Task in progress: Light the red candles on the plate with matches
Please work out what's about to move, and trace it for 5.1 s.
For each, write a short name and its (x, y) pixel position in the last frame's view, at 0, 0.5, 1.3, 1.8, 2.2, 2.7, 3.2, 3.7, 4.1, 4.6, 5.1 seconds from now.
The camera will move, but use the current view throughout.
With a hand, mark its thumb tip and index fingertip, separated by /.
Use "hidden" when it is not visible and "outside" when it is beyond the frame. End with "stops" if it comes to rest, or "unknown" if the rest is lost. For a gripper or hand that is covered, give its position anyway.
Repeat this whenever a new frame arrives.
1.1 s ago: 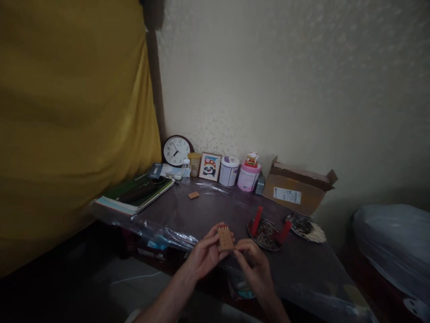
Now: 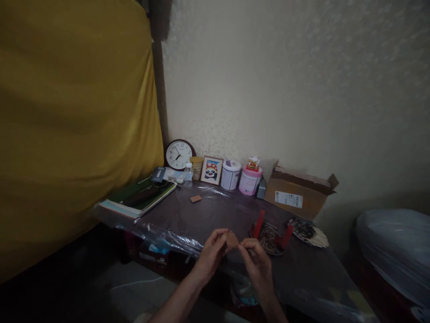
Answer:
small brown matchbox: (232, 240) (234, 240) (242, 241) (236, 240) (235, 247) (233, 258) (234, 263) (226, 268) (214, 276) (203, 280) (203, 278)
wooden matchstick: hidden hidden hidden hidden hidden hidden (250, 269) (259, 250) (269, 245) (272, 240) (271, 237)
left hand: (225, 235)/(228, 233) (233, 248)/(233, 233) (233, 246)/(234, 240) (232, 242)/(233, 238) (229, 249)/(230, 245) (228, 264)/(228, 256) (229, 266)/(230, 258) (220, 267)/(222, 260) (207, 280)/(209, 273) (194, 284)/(199, 275) (195, 282)/(199, 273)
right hand: (241, 247)/(241, 250) (241, 246)/(243, 248) (254, 243)/(249, 239) (246, 248)/(242, 244) (246, 255)/(242, 250) (255, 272)/(248, 265) (256, 277)/(249, 267) (268, 257)/(264, 252) (281, 252)/(276, 250) (281, 246)/(275, 244) (280, 242)/(275, 240)

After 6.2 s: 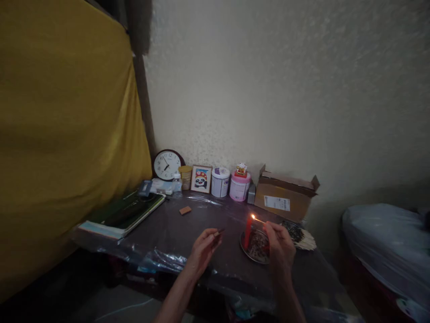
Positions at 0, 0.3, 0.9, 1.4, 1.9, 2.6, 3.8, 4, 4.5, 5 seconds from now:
small brown matchbox: (218, 232) (216, 233) (216, 238) (217, 239) (217, 239) (217, 239) (216, 240) (210, 237) (187, 231) (190, 231)
wooden matchstick: (259, 221) (259, 217) (257, 221) (256, 221) (256, 220) (254, 220) (254, 218) (256, 221) (237, 243) (270, 245)
left hand: (213, 236)/(215, 232) (210, 237)/(213, 234) (210, 241)/(214, 238) (210, 241)/(214, 239) (210, 242)/(213, 239) (210, 243)/(213, 239) (209, 242)/(213, 239) (204, 240)/(208, 235) (181, 234)/(185, 229) (184, 234)/(188, 228)
right hand: (266, 224)/(266, 224) (265, 220)/(266, 220) (264, 226)/(263, 227) (263, 224)/(262, 226) (262, 224)/(260, 226) (261, 223)/(259, 225) (264, 222)/(261, 226) (262, 226)/(255, 232) (235, 247)/(239, 254) (276, 248)/(278, 248)

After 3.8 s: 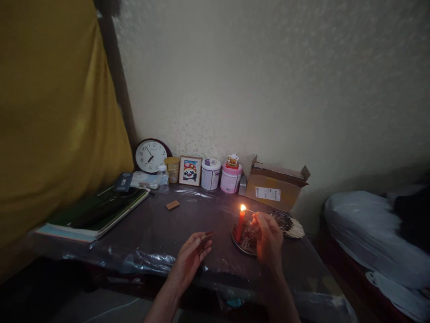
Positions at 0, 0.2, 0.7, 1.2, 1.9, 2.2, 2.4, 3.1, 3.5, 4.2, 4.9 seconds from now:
small brown matchbox: (207, 236) (201, 234) (174, 228) (178, 228) (189, 228) (191, 228) (193, 229) (192, 230) (193, 230) (203, 236) (214, 261)
wooden matchstick: (249, 211) (251, 214) (231, 239) (266, 240) (307, 231) (305, 225) (304, 226) (302, 226) (298, 224) hidden hidden
left hand: (200, 239)/(204, 235) (194, 237)/(198, 232) (167, 232)/(172, 226) (172, 232)/(176, 225) (182, 233)/(186, 227) (183, 232)/(187, 227) (185, 233)/(189, 228) (185, 234)/(189, 228) (186, 233)/(190, 228) (197, 240)/(200, 234) (212, 266)/(214, 255)
right hand: (259, 215)/(255, 219) (258, 220)/(251, 226) (229, 244)/(233, 251) (273, 242)/(275, 242) (314, 234)/(314, 237) (315, 228)/(312, 231) unknown

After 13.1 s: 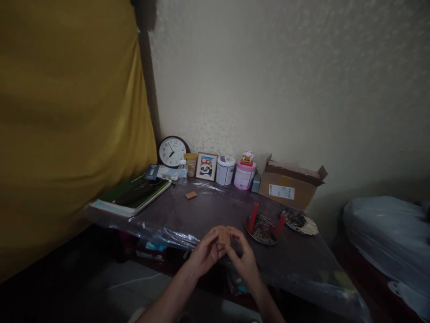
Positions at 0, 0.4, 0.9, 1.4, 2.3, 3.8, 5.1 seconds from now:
small brown matchbox: (224, 237) (226, 237) (226, 235) (226, 236) (225, 237) (230, 249) (229, 259)
left hand: (219, 231)/(223, 228) (220, 231)/(225, 228) (222, 232)/(225, 227) (221, 233)/(226, 228) (223, 233)/(226, 230) (226, 242)/(235, 241) (227, 248)/(236, 255)
right hand: (227, 244)/(228, 234) (229, 242)/(229, 233) (230, 241)/(227, 233) (230, 246)/(226, 235) (232, 248)/(225, 234) (239, 238)/(237, 242) (239, 252)/(236, 256)

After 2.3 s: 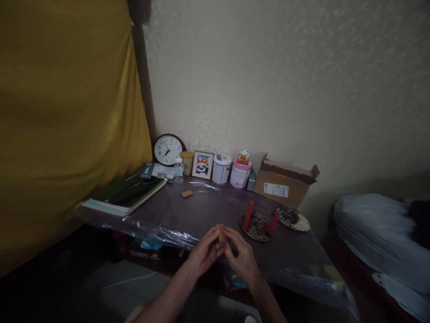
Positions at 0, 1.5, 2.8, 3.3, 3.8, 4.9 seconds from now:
small brown matchbox: (221, 234) (226, 247) (225, 256) (224, 259) (222, 253) (221, 234)
wooden matchstick: hidden hidden hidden (232, 251) (236, 240) (229, 239)
left hand: (219, 231)/(222, 228) (221, 239)/(231, 238) (222, 245)/(231, 252) (222, 248)/(232, 250) (220, 244)/(230, 241) (215, 231)/(218, 223)
right hand: (228, 245)/(221, 232) (235, 235)/(233, 239) (234, 249)/(231, 253) (235, 252)/(233, 257) (244, 243)/(237, 243) (231, 243)/(230, 245)

